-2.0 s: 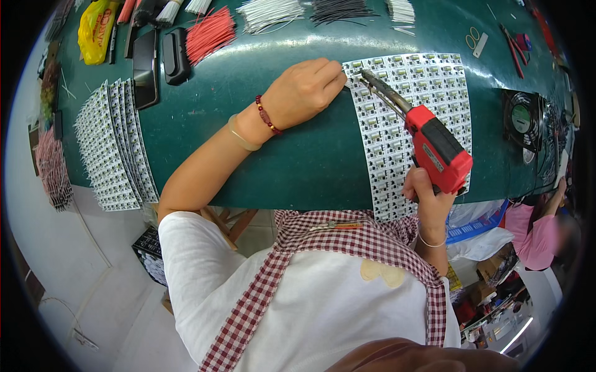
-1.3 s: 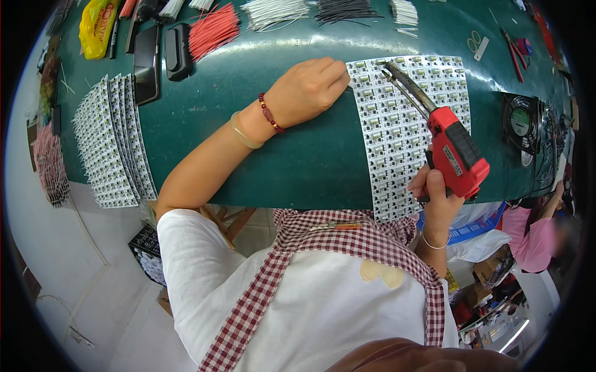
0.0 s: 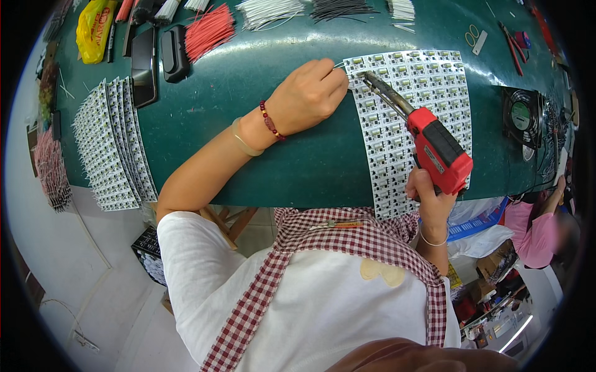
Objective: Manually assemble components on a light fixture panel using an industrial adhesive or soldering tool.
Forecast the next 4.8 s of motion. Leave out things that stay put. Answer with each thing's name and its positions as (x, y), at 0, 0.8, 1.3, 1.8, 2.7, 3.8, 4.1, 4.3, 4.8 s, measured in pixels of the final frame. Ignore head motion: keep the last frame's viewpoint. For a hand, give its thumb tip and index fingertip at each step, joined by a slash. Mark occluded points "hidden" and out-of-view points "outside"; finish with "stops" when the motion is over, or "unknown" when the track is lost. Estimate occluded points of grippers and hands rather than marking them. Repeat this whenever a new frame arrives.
red soldering gun: (431, 143) (440, 148) (426, 141) (440, 144) (425, 155) stops
right hand: (408, 173)/(413, 167) (426, 172)/(425, 152) (405, 173)/(412, 167) (418, 170)/(420, 161) (403, 185)/(412, 173) stops

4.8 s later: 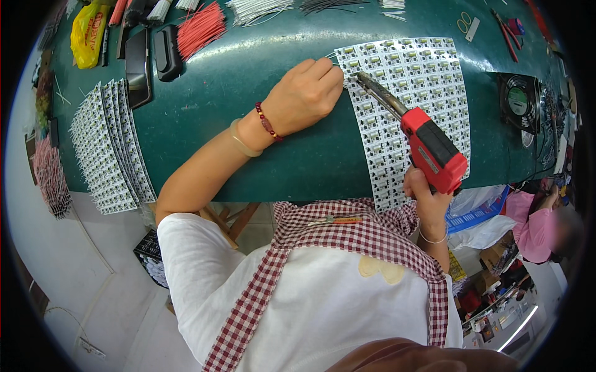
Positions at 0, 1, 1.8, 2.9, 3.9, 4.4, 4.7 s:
red soldering gun: (426, 143) (531, 190) (526, 159) (512, 160) (451, 163) (424, 137) (423, 137)
small bunch of short white wires: hidden hidden (305, 92) (333, 121) hidden hidden hidden
left hand: (330, 89)/(336, 80) (328, 84)/(339, 75) (292, 88)/(302, 82) (323, 115)/(334, 113) (323, 91)/(339, 84) stops
right hand: (401, 174)/(410, 160) (513, 193)/(515, 168) (518, 155)/(521, 160) (505, 164)/(515, 162) (435, 187)/(438, 170) (405, 167)/(420, 159) (404, 167)/(414, 159)

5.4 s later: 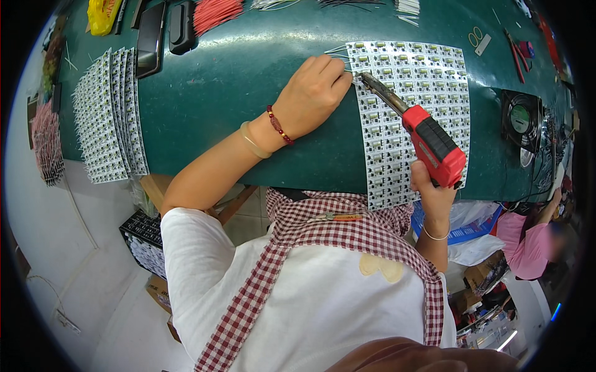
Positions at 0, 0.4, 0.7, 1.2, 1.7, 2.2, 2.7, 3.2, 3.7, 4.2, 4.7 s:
red soldering gun: (426, 140) (443, 144) (440, 152) (430, 155) (430, 155) (436, 156) (430, 160) (424, 162) (424, 162) (436, 169) (427, 172)
left hand: (336, 84)/(350, 76) (337, 83)/(347, 76) (337, 82)/(347, 76) (336, 90)/(348, 85) (337, 91)/(350, 86) (338, 91)/(350, 87) (340, 94)/(348, 90) (340, 94)/(349, 92) (340, 95)/(350, 92) (338, 95)/(347, 91) (341, 103)/(353, 97)
right hand: (405, 166)/(415, 157) (427, 167)/(427, 146) (422, 174)/(419, 180) (407, 180)/(415, 174) (404, 180)/(417, 166) (421, 176)/(418, 172) (410, 185)/(411, 183) (401, 185)/(408, 177) (400, 185)/(409, 174) (418, 189)/(420, 167) (409, 191)/(408, 193)

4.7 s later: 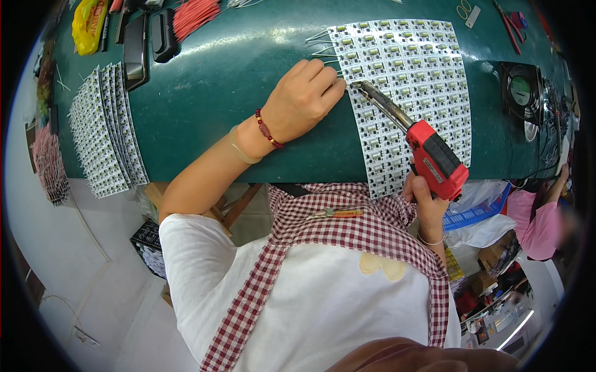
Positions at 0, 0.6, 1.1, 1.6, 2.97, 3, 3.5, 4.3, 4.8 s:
left hand: (330, 91)/(341, 84) (328, 93)/(341, 83) (329, 93)/(341, 84) (330, 92)/(339, 83) (316, 86)/(335, 79) (320, 90)/(340, 84) (332, 97)/(342, 92) stops
right hand: (411, 176)/(411, 178) (400, 182)/(404, 170) (407, 179)/(409, 168) (403, 178)/(403, 180) (417, 185)/(417, 158) (416, 185)/(416, 158) (404, 185)/(402, 176) stops

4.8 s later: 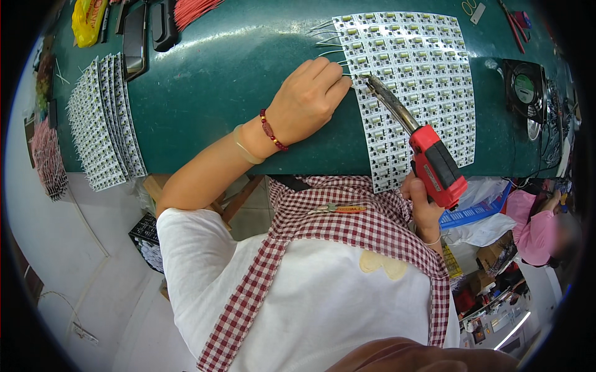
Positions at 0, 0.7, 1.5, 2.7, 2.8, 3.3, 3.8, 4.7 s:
red soldering gun: (431, 159) (425, 156) (436, 163) (428, 168) (425, 168) (429, 168) (432, 169) (430, 173)
left hand: (335, 88)/(347, 82) (334, 87)/(347, 81) (338, 88)/(346, 85) (337, 93)/(351, 90) (337, 93)/(351, 90) (337, 93)/(350, 90) (338, 94)/(350, 90) (339, 102)/(350, 100)
right hand: (406, 183)/(405, 174) (402, 178)/(404, 173) (415, 184)/(417, 158) (406, 188)/(404, 187) (403, 188)/(402, 186) (406, 188)/(404, 188) (408, 189)/(404, 187) (410, 191)/(405, 196)

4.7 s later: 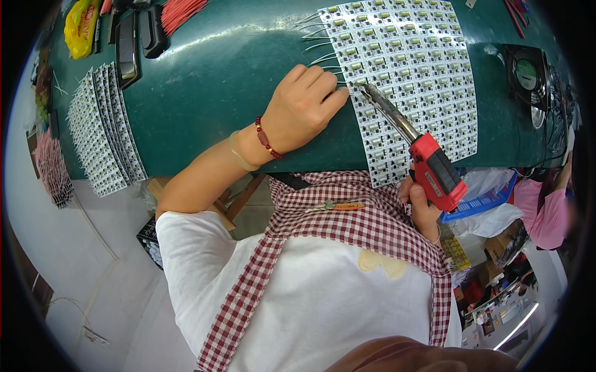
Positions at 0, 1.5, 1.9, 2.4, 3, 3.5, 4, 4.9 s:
red soldering gun: (430, 166) (432, 175) (431, 177) (433, 179) (430, 180) (426, 181) (428, 183) (436, 184)
left hand: (333, 96)/(343, 93) (335, 102)/(346, 97) (335, 103)/(346, 97) (335, 103)/(344, 98) (334, 105)/(343, 100) (336, 111)/(348, 106) stops
right hand: (410, 185)/(406, 190) (411, 195)/(404, 197) (405, 196)/(402, 197) (409, 199)/(403, 200) (407, 198)/(402, 201) (403, 199)/(399, 191) (405, 201)/(401, 195) (414, 200)/(407, 196)

